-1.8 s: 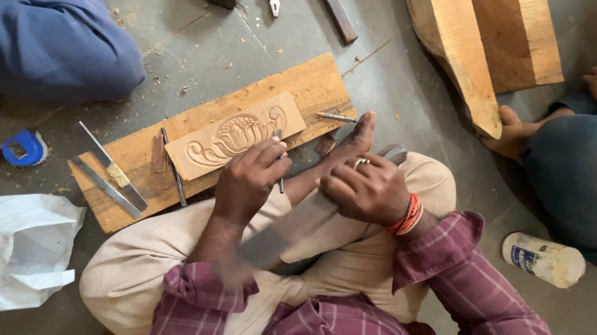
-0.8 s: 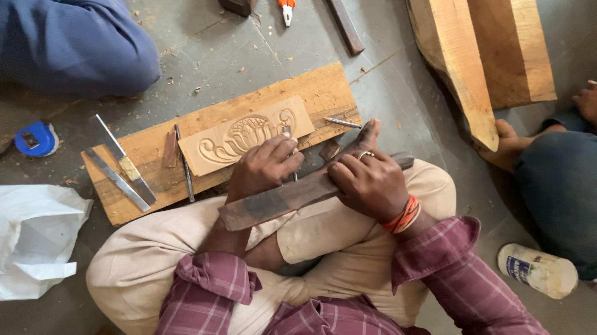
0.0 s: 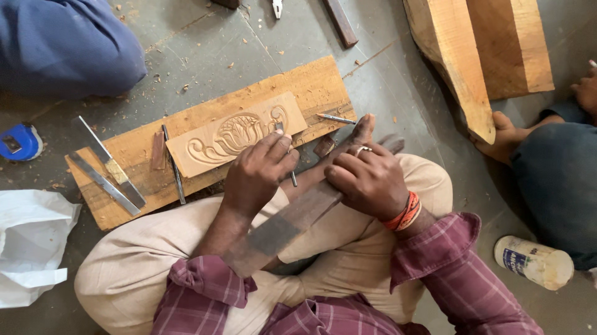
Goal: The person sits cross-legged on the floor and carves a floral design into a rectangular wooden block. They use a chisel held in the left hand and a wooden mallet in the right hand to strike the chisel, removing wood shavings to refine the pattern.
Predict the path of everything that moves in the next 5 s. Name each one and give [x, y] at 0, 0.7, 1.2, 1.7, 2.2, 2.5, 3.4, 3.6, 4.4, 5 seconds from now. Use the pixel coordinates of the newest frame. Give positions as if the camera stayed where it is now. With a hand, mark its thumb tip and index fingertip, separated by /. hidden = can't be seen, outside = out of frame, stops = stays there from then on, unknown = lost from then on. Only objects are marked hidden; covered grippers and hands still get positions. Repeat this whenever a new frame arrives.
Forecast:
dark wooden mallet stick: [312, 205] [318, 182] [307, 211] [311, 222] [303, 192] [307, 191] [306, 190] [310, 188] [338, 165] [335, 159]
short silver steel chisel: [287, 155] [286, 148] [255, 162] [281, 159] [284, 156] [286, 154] [285, 151] [288, 152] [288, 147] [239, 126]
left hand: [288, 158]/[293, 150] [288, 160]/[293, 147] [258, 141]/[275, 141] [280, 164]/[288, 159] [285, 167]/[289, 157] [285, 171]/[293, 157] [284, 164]/[294, 150] [292, 168]/[297, 149] [290, 152]/[297, 140] [251, 120]/[247, 114]
right hand: [331, 178]/[333, 175] [339, 165]/[338, 161] [326, 184]/[327, 182] [328, 185]/[328, 182] [331, 174]/[331, 171] [331, 172]/[334, 174] [331, 174]/[333, 174] [336, 167]/[337, 168] [354, 144]/[356, 146] [355, 131]/[361, 132]

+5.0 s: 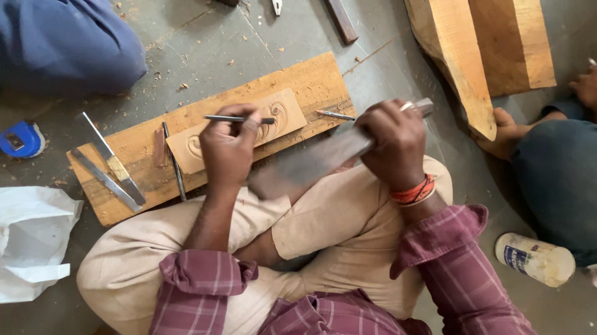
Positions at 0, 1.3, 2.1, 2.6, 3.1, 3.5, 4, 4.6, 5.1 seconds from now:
dark wooden mallet stick: [336, 152] [442, 37] [427, 38] [430, 35] [389, 46] [267, 49] [282, 39] [302, 38] [316, 47]
short silver steel chisel: [240, 119] [162, 159] stops
long dark steel chisel: [174, 162] [174, 162] [182, 158] [179, 134] [249, 86] [253, 83] [260, 83] [272, 86] [277, 87]
left hand: [252, 114]/[249, 108] [157, 146]/[151, 145] [190, 165]/[172, 151] [204, 140]/[189, 126] [265, 95]/[253, 83] [271, 98]/[260, 88] [274, 95]/[264, 85] [281, 102]/[270, 89] [286, 103]/[276, 91]
right hand: [355, 124]/[361, 124] [397, 106]/[418, 90] [385, 103]/[403, 81] [382, 96]/[412, 82] [362, 107]/[402, 61] [312, 99]/[303, 37] [311, 79]/[301, 12] [325, 75]/[319, 14] [343, 79]/[339, 20]

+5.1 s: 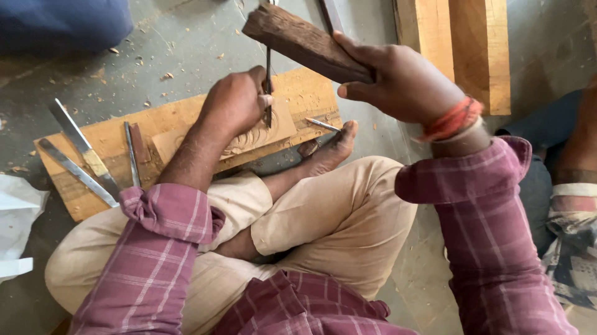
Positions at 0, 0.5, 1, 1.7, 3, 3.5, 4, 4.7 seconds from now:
dark wooden mallet stick: [317, 48] [357, 40] [347, 45] [380, 63] [376, 79] [364, 86] [353, 107] [363, 112]
long dark steel chisel: [269, 84] [271, 81] [276, 85] [279, 90] [285, 94] [283, 95] [284, 101] [286, 104]
left hand: [270, 100]/[260, 85] [272, 100]/[264, 84] [273, 100]/[265, 87] [272, 106]/[272, 92] [278, 108]/[280, 99] [278, 112]/[279, 102] [279, 115]/[280, 106] [274, 118]/[282, 109]
right hand: [342, 86]/[344, 24] [352, 80]/[358, 19] [363, 86]/[368, 29] [364, 85]/[377, 23] [364, 109]/[379, 50] [368, 124]/[378, 69] [372, 122]/[391, 64] [363, 137]/[377, 83]

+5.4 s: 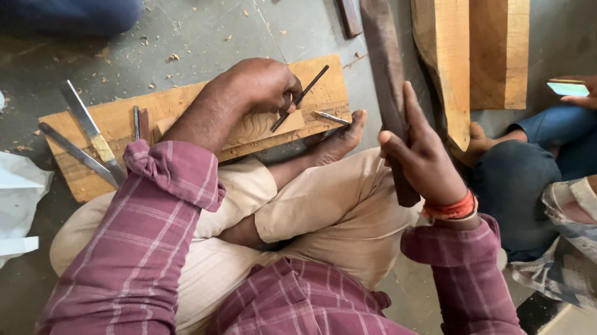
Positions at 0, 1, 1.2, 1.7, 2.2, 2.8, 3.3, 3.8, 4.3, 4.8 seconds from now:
dark wooden mallet stick: [392, 98] [389, 130] [386, 128] [460, 117] [519, 162] [442, 115] [431, 94] [433, 95] [439, 102] [442, 99]
long dark steel chisel: [299, 99] [300, 106] [299, 93] [214, 183] [208, 193] [217, 156] [81, 81] [115, 90] [120, 85] [122, 85]
left hand: [286, 110]/[295, 102] [289, 116]/[300, 106] [288, 109]/[289, 104] [226, 187]/[224, 179] [225, 192]/[214, 171] [236, 168]/[221, 139] [81, 93]/[81, 73] [118, 102]/[115, 91] [121, 101]/[111, 81] [121, 101]/[116, 84]
right hand: [381, 147]/[400, 91] [394, 155]/[394, 112] [401, 158]/[391, 113] [454, 158]/[440, 115] [480, 195]/[491, 156] [406, 164]/[449, 111] [400, 148]/[425, 98] [403, 146]/[425, 95] [408, 150]/[435, 92] [408, 148]/[437, 94]

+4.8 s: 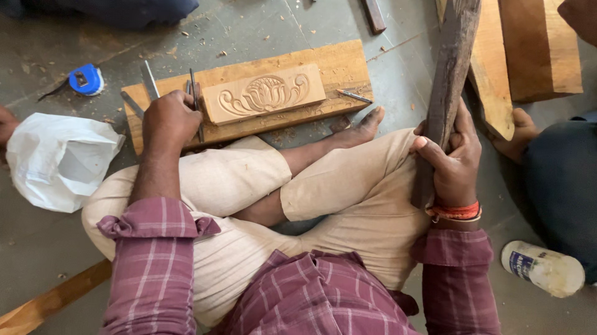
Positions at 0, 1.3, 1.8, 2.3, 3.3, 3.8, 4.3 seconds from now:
dark wooden mallet stick: [448, 93] [449, 92] [439, 99] [411, 90] [389, 42] [385, 54] [375, 65]
long dark steel chisel: [196, 104] [203, 97] [208, 91] [302, 70] [320, 65] [323, 72] [324, 76]
left hand: [194, 115]/[192, 104] [212, 122]/[193, 103] [230, 112]/[231, 108] [302, 88]/[298, 79] [307, 91]/[313, 82] [303, 94]/[314, 85] [307, 98]/[316, 90]
right hand: [418, 139]/[445, 90] [418, 137]/[444, 96] [419, 143]/[437, 100] [399, 134]/[411, 90] [368, 48]/[380, 9] [373, 76]/[379, 26] [371, 92]/[376, 45]

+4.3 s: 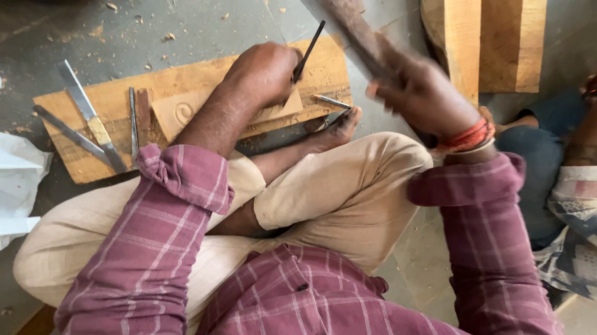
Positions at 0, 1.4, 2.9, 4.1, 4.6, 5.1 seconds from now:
dark wooden mallet stick: [378, 61] [389, 88] [374, 108] [374, 118] [384, 112] [387, 110]
long dark steel chisel: [306, 58] [308, 76] [312, 97] [302, 103] [305, 102] [207, 97]
left hand: [284, 84]/[295, 75] [280, 99]/[295, 88] [286, 110]/[300, 101] [289, 110]/[301, 102] [290, 111]/[301, 103] [207, 127]/[200, 118]
right hand: [372, 95]/[380, 33] [379, 115]/[394, 61] [384, 123]/[403, 79] [378, 133]/[392, 93] [377, 132]/[400, 93] [404, 124]/[391, 88]

